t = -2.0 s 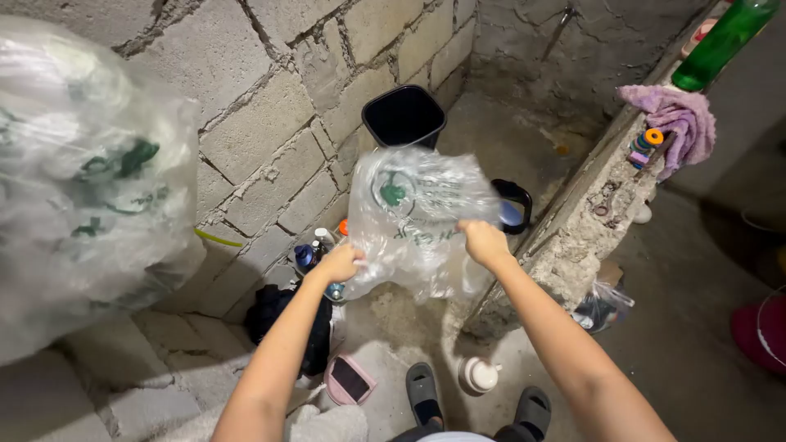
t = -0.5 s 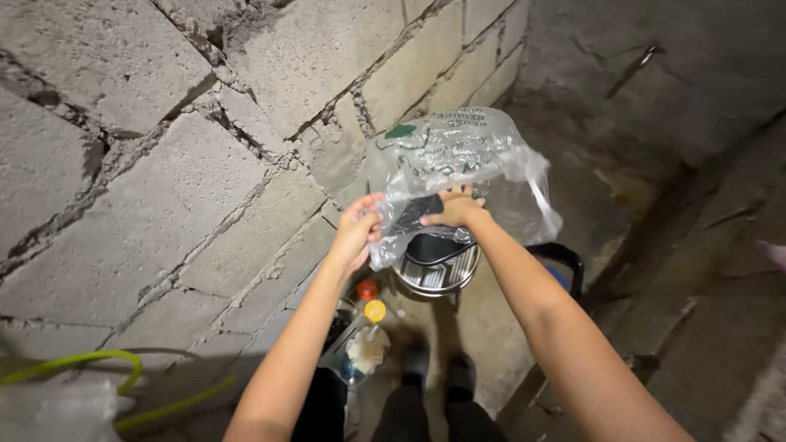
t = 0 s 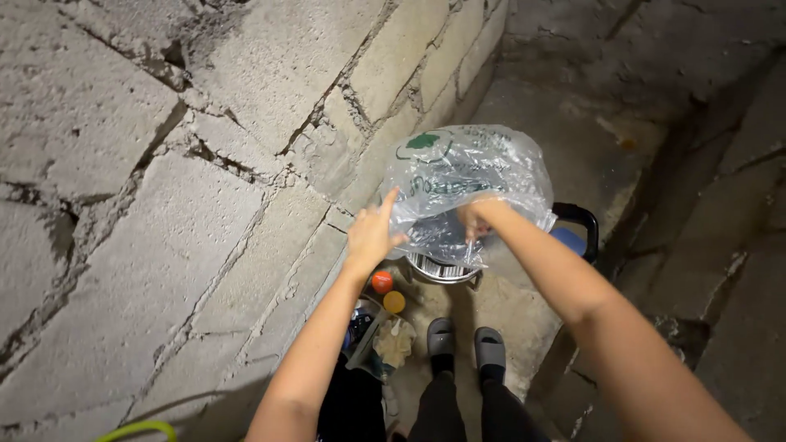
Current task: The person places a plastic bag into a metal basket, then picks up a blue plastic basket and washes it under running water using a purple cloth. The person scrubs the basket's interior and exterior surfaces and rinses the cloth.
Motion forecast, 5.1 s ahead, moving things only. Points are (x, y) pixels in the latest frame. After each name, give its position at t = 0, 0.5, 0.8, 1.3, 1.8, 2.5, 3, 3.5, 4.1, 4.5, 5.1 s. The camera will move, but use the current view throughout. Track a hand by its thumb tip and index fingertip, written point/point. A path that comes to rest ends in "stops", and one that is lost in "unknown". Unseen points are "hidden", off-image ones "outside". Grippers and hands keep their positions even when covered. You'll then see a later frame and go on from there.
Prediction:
clear plastic bag with green print: (467, 190) (478, 209) (466, 204) (464, 213) (454, 217) (455, 207) (454, 217) (461, 224) (454, 230) stops
black plastic bin lid frame: (575, 228) (575, 228) (575, 228) (575, 228) (575, 228) (575, 228) (575, 228) (575, 228) (575, 228) (575, 228) (568, 272)
blue plastic swing flap: (567, 242) (567, 242) (567, 242) (567, 242) (567, 242) (567, 242) (567, 242) (567, 242) (567, 242) (567, 242) (558, 260)
left hand: (402, 234)/(392, 203) (408, 217)/(410, 231) (396, 191)/(392, 188) (408, 207)/(419, 196) (413, 189)/(408, 189) (411, 220)/(406, 204) (440, 276)/(444, 272) (483, 281)/(501, 265) (520, 287)/(535, 276) (525, 283)/(527, 283) (534, 276)/(539, 276)
right hand: (467, 249)/(480, 239) (447, 194)/(461, 156) (471, 204)/(475, 181) (449, 236)/(449, 230) (457, 181)/(459, 155) (495, 183)/(496, 176) (503, 243)/(514, 243) (530, 228)/(536, 226) (525, 262)/(519, 265) (527, 296)/(537, 278) (532, 283)/(537, 277)

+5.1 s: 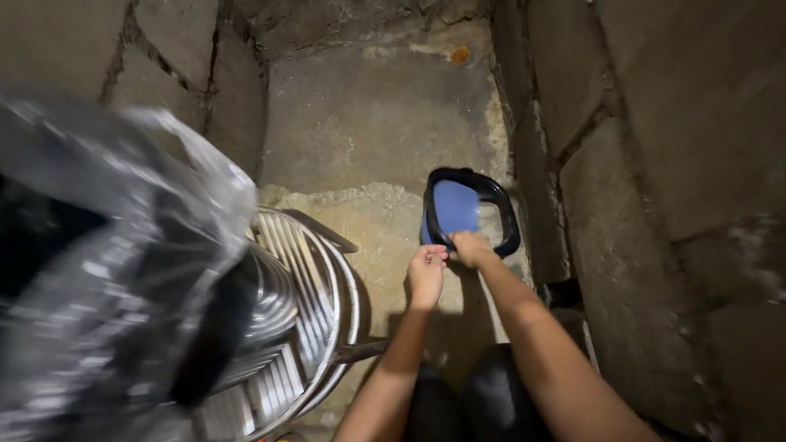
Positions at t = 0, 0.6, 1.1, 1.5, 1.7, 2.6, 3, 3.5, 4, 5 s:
black plastic bin lid frame: (474, 212) (623, 71) hidden hidden hidden hidden hidden hidden hidden hidden
blue plastic swing flap: (452, 209) (561, 184) hidden hidden hidden hidden hidden hidden hidden hidden
left hand: (436, 255)/(443, 250) (510, 202)/(441, 76) unknown
right hand: (450, 256)/(451, 244) (606, 141)/(571, 115) unknown

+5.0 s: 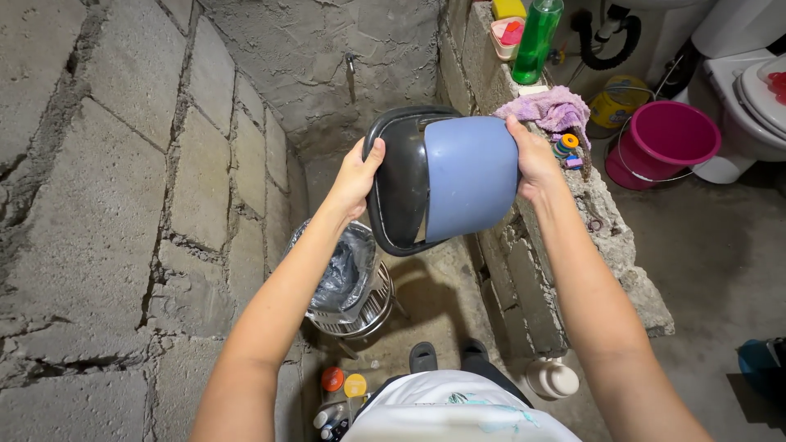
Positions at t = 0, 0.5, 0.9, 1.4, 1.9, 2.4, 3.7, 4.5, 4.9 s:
black plastic bin lid frame: (403, 180) (399, 187) (399, 187) (413, 196) (433, 168) (639, 143) outside outside outside
blue plastic swing flap: (470, 174) (465, 177) (466, 178) (469, 178) (490, 162) (697, 174) outside outside outside
left hand: (380, 139)/(392, 137) (375, 148)/(388, 144) (375, 148)/(386, 147) (385, 157)/(417, 163) (411, 124)/(448, 138) (676, 73)/(712, 103) outside outside outside
right hand: (513, 117)/(495, 130) (503, 115)/(487, 132) (501, 117)/(484, 133) (495, 122)/(486, 134) (533, 131)/(526, 120) outside/(784, 142) outside outside outside

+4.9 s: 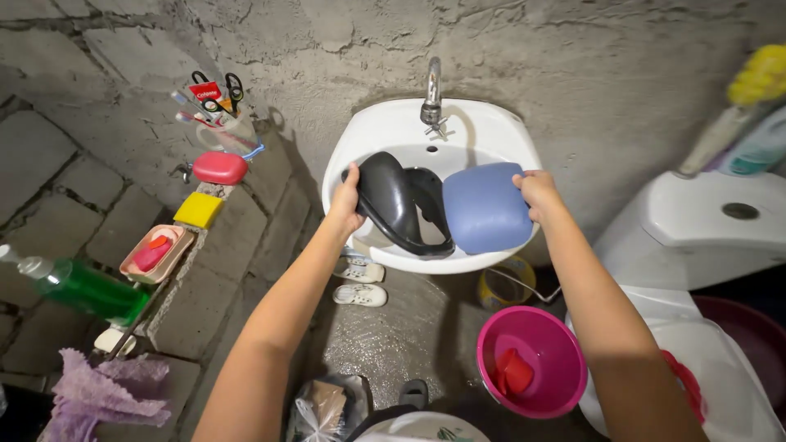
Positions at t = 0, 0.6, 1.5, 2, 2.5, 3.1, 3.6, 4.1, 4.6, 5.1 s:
black plastic bin lid frame: (399, 205) (420, 199) stops
blue plastic swing flap: (486, 206) (443, 173) stops
purple cloth: (104, 395) (104, 395) (111, 328) (156, 313) (108, 287) (102, 284) (261, 200) (438, 156) (452, 169) (447, 171)
chrome tap handle: (438, 128) (438, 128) (438, 128) (438, 128) (438, 128) (438, 128) (438, 128) (467, 112) (470, 101) (474, 92)
left hand: (351, 164)/(371, 171) (347, 192)/(343, 195) (108, 356)/(96, 352) (122, 307)/(117, 300) (51, 278)/(81, 265) (46, 293)/(79, 275) (194, 173)/(246, 158) (435, 136)/(436, 132) (455, 138)/(456, 146) (446, 137)/(448, 148)
right hand: (515, 178)/(520, 175) (364, 190)/(374, 185) (177, 300)/(145, 285) (125, 250)/(119, 253) (71, 253)/(66, 269) (49, 205)/(49, 212) (258, 156)/(233, 130) (456, 127)/(463, 111) (464, 124)/(460, 119) (459, 121)/(451, 109)

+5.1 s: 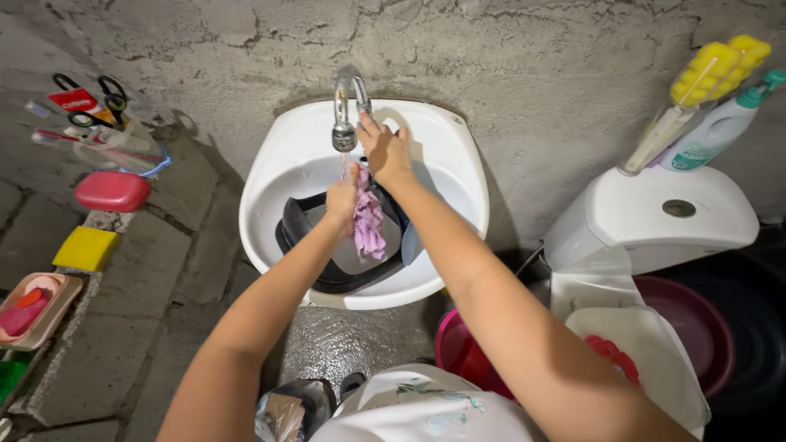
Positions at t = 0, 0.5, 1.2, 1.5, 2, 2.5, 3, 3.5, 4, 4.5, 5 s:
black plastic bin lid frame: (341, 246) (341, 246) (341, 246) (341, 246) (373, 229) (344, 206) (349, 200) (359, 202) (363, 214) (344, 217) (349, 222)
purple cloth: (367, 215) (358, 223) (373, 212) (364, 221) (349, 199) (322, 211) (335, 224) (350, 230) (433, 144) (373, 201) (413, 172)
chrome tap handle: (367, 126) (365, 130) (370, 144) (367, 152) (367, 152) (367, 152) (367, 152) (367, 152) (384, 137) (391, 135) (350, 148)
left hand: (359, 170)/(367, 181) (369, 190)/(362, 184) (369, 178)/(367, 166) (352, 179)/(345, 170) (307, 204)/(319, 208) (293, 170)/(328, 173) (296, 171)/(330, 172) (310, 165)/(338, 170) (307, 163)/(322, 173) (305, 167)/(304, 165) (323, 165)/(294, 154)
right hand: (371, 147)/(360, 132) (369, 146)/(354, 132) (374, 131)/(377, 131) (365, 175)/(355, 175) (333, 198)/(347, 182) (328, 235)/(328, 225) (340, 229)/(343, 223) (359, 237)/(365, 240) (390, 134)/(388, 128) (369, 170)/(364, 161) (363, 144)/(364, 141)

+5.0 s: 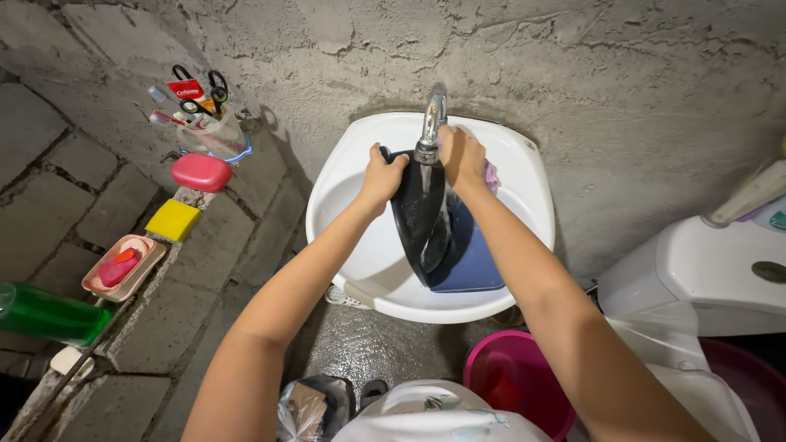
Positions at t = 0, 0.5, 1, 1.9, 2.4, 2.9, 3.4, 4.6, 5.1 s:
black plastic bin lid frame: (421, 215) (417, 223) (426, 204) (435, 205) (443, 198) (432, 210) (435, 227) (433, 217) (431, 216)
purple cloth: (490, 176) (442, 212) (410, 220) (388, 207) (445, 212) (477, 167) (454, 199) (471, 218) (439, 194)
chrome tap handle: (443, 140) (473, 140) stops
left hand: (404, 156)/(375, 142) (388, 161)/(373, 151) (384, 163)/(381, 156) (359, 153)/(387, 166) (373, 165)/(384, 187) (392, 178)/(393, 195) (393, 182)/(395, 195) (400, 174)/(397, 187) (412, 155)/(412, 172)
right hand: (445, 141)/(446, 138) (447, 167)/(442, 169) (411, 233)/(408, 220) (376, 235)/(375, 224) (384, 172)/(394, 165) (474, 159)/(472, 166) (450, 190)/(447, 186) (472, 158)/(464, 151) (442, 185)/(436, 174)

